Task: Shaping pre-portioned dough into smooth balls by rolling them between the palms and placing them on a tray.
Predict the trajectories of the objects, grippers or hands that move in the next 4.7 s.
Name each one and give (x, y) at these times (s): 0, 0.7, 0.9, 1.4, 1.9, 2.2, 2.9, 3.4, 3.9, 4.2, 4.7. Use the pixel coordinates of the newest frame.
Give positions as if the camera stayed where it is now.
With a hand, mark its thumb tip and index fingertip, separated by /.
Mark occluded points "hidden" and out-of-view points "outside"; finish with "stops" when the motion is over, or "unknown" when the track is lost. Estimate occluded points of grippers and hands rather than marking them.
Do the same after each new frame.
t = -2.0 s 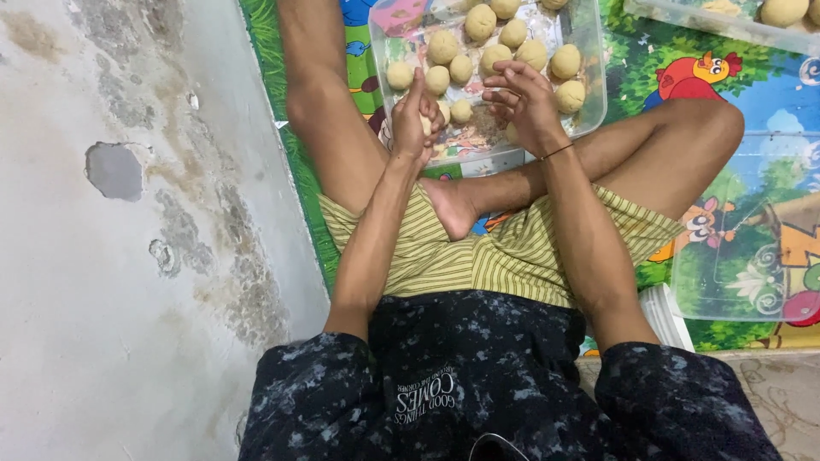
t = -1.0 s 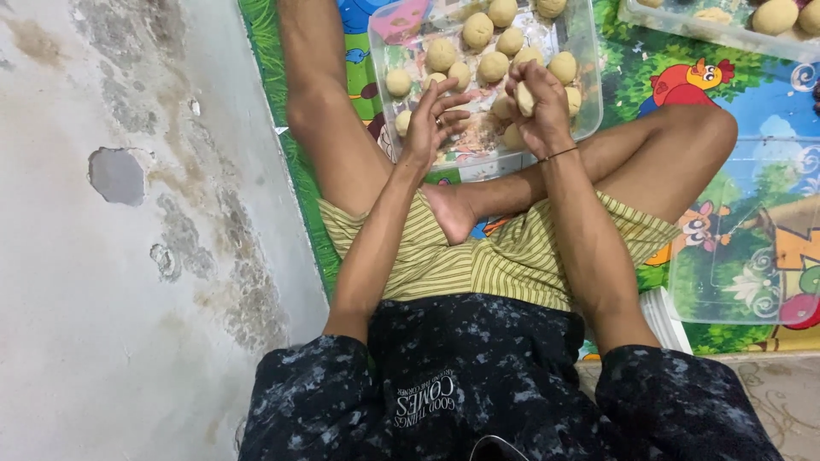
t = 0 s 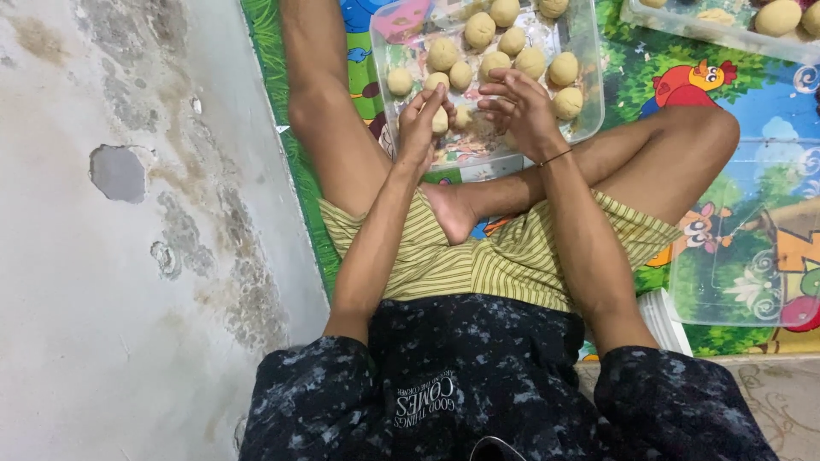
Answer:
pale yellow dough ball: (437, 119) (454, 110) (502, 102) (530, 106) (473, 109) (437, 116) (425, 116) (516, 101) (537, 114) (482, 105) (433, 118)
left hand: (440, 90)/(445, 99) (410, 83)/(454, 72) (409, 81)/(458, 68) (433, 86)/(462, 89) (444, 90)/(459, 79) (437, 89)/(445, 90) (407, 80)/(425, 105) (441, 93)/(470, 86) (444, 96)/(461, 91) (444, 93)/(457, 83) (435, 86)/(446, 101)
right hand: (510, 78)/(494, 72) (496, 91)/(483, 80) (494, 89)/(486, 74) (543, 59)/(526, 82) (514, 78)/(480, 75) (510, 82)/(492, 73) (504, 84)/(495, 75) (509, 75)/(505, 82) (539, 65)/(546, 98) (519, 73)/(484, 71) (509, 80)/(493, 71)

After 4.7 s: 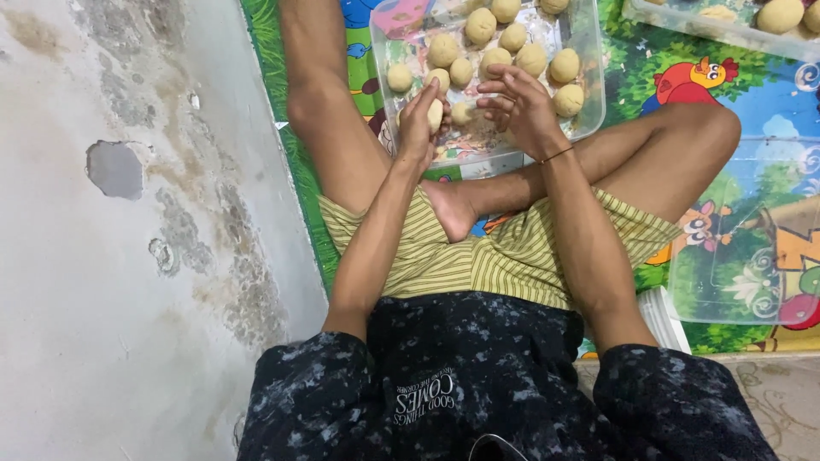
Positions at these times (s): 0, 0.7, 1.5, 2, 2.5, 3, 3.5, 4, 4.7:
pale yellow dough ball: (432, 115) (454, 105) (534, 111) (437, 104) (429, 116) (454, 103) (510, 99) (534, 108) (432, 114)
left hand: (433, 83)/(444, 98) (418, 79)/(455, 74) (435, 86)/(458, 86) (436, 87)/(444, 78) (422, 78)/(438, 97) (410, 80)/(456, 68) (418, 81)/(465, 77) (437, 85)/(462, 86) (429, 82)/(441, 94)
right hand: (508, 77)/(492, 68) (494, 95)/(480, 76) (544, 58)/(547, 90) (515, 73)/(478, 72) (500, 84)/(486, 74) (495, 87)/(483, 77) (512, 68)/(502, 80) (533, 63)/(536, 88) (512, 75)/(497, 70)

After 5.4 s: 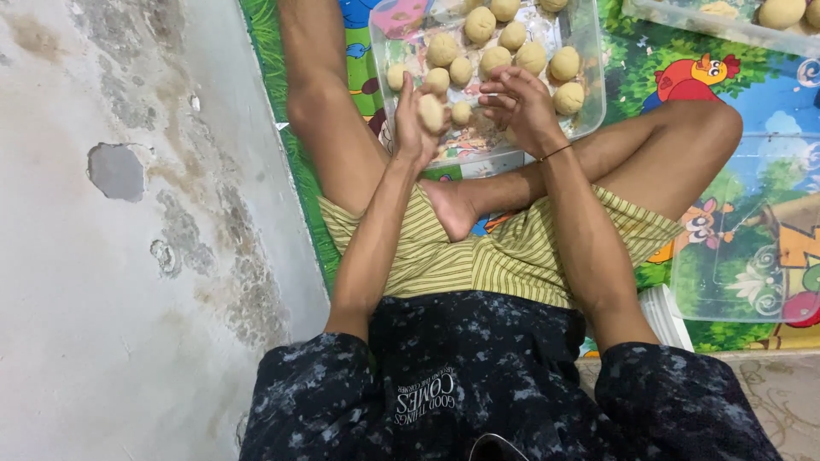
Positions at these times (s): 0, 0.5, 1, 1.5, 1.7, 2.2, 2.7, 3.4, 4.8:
pale yellow dough ball: (430, 113) (525, 98) (541, 103) (439, 107) (435, 114) (417, 122) (499, 95) (528, 98) (463, 108)
left hand: (404, 77)/(436, 87) (427, 81)/(469, 80) (441, 85)/(468, 86) (439, 83)/(448, 82) (432, 84)/(440, 90) (407, 77)/(412, 108) (428, 81)/(460, 72) (449, 89)/(467, 88) (430, 81)/(465, 79)
right hand: (506, 77)/(496, 72) (523, 62)/(516, 81) (546, 56)/(545, 85) (524, 69)/(490, 61) (507, 77)/(491, 67) (501, 82)/(491, 71) (498, 80)/(488, 71) (539, 57)/(529, 78) (488, 92)/(473, 84)

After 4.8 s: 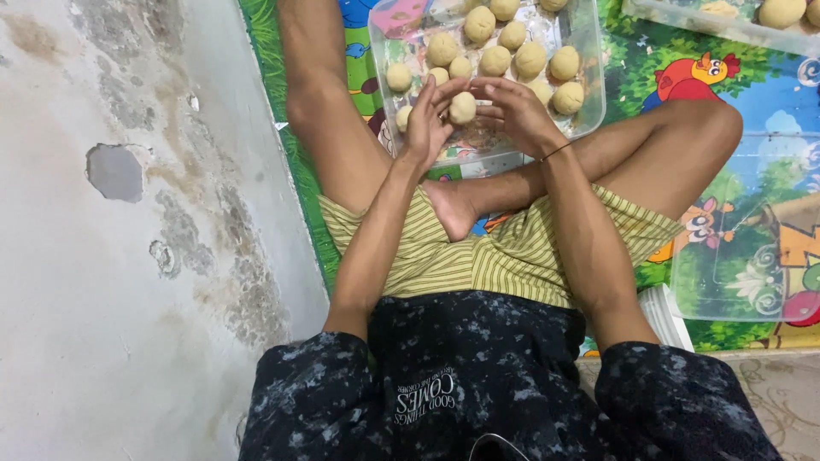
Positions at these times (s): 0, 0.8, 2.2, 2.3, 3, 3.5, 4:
pale yellow dough ball: (463, 108) (535, 107) (468, 100) (498, 101) (464, 105) (427, 120) (456, 108)
left hand: (430, 80)/(465, 78) (444, 88)/(462, 93) (428, 78)/(463, 68) (424, 81)/(464, 71) (440, 86)/(457, 75) (424, 79)/(431, 108) (429, 78)/(465, 80)
right hand: (488, 91)/(473, 83) (544, 60)/(545, 90) (499, 81)/(481, 79) (506, 73)/(483, 78) (519, 69)/(481, 73) (505, 77)/(487, 71) (492, 86)/(475, 85)

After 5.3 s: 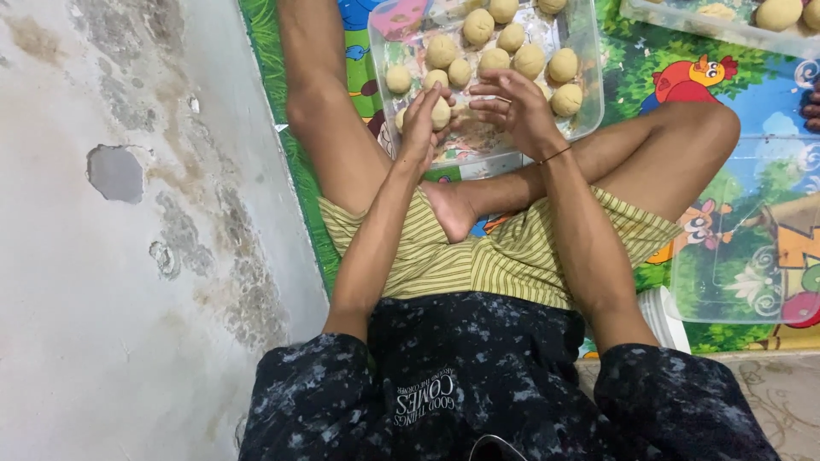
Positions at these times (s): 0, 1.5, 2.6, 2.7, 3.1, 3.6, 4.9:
pale yellow dough ball: (438, 113) (513, 106) (483, 104) (503, 105) (520, 105) (430, 117) (439, 110)
left hand: (437, 86)/(449, 91) (457, 94)/(470, 91) (435, 88)/(466, 76) (428, 84)/(459, 71) (450, 91)/(471, 91) (426, 81)/(436, 103) (430, 84)/(447, 91)
right hand: (504, 81)/(484, 72) (512, 71)/(505, 82) (501, 85)/(484, 81) (504, 75)/(493, 79) (521, 65)/(516, 87) (511, 74)/(490, 72) (508, 76)/(481, 68)

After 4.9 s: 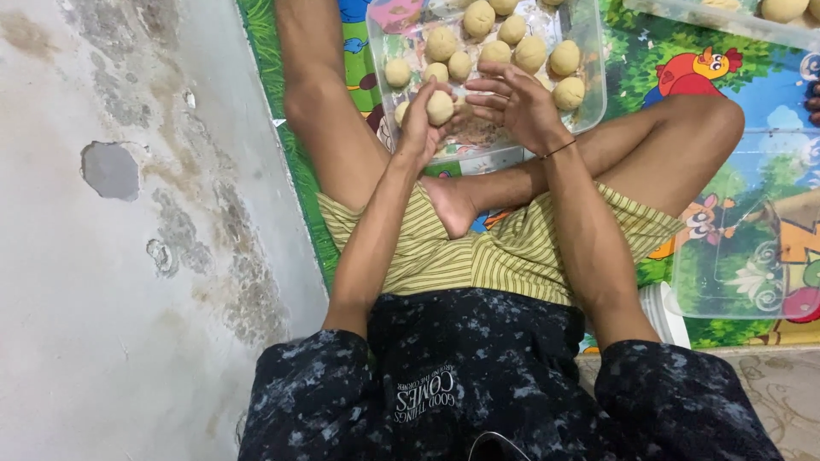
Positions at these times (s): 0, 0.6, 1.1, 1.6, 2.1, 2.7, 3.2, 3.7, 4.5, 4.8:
pale yellow dough ball: (439, 108) (467, 96) (530, 101) (435, 117) (481, 97) (507, 102) (428, 122) (494, 101) (443, 103) (430, 116)
left hand: (430, 81)/(448, 88) (434, 77)/(469, 70) (456, 92)/(474, 91) (436, 81)/(442, 100) (423, 79)/(464, 65) (443, 86)/(466, 78) (426, 79)/(428, 107) (424, 78)/(458, 69) (436, 82)/(449, 77) (423, 80)/(436, 99)
right hand: (509, 73)/(482, 65) (501, 78)/(482, 73) (533, 57)/(535, 84) (512, 70)/(492, 64) (500, 77)/(476, 78) (511, 65)/(494, 78) (497, 82)/(475, 75) (497, 78)/(480, 72) (505, 75)/(472, 80) (488, 90)/(473, 83)

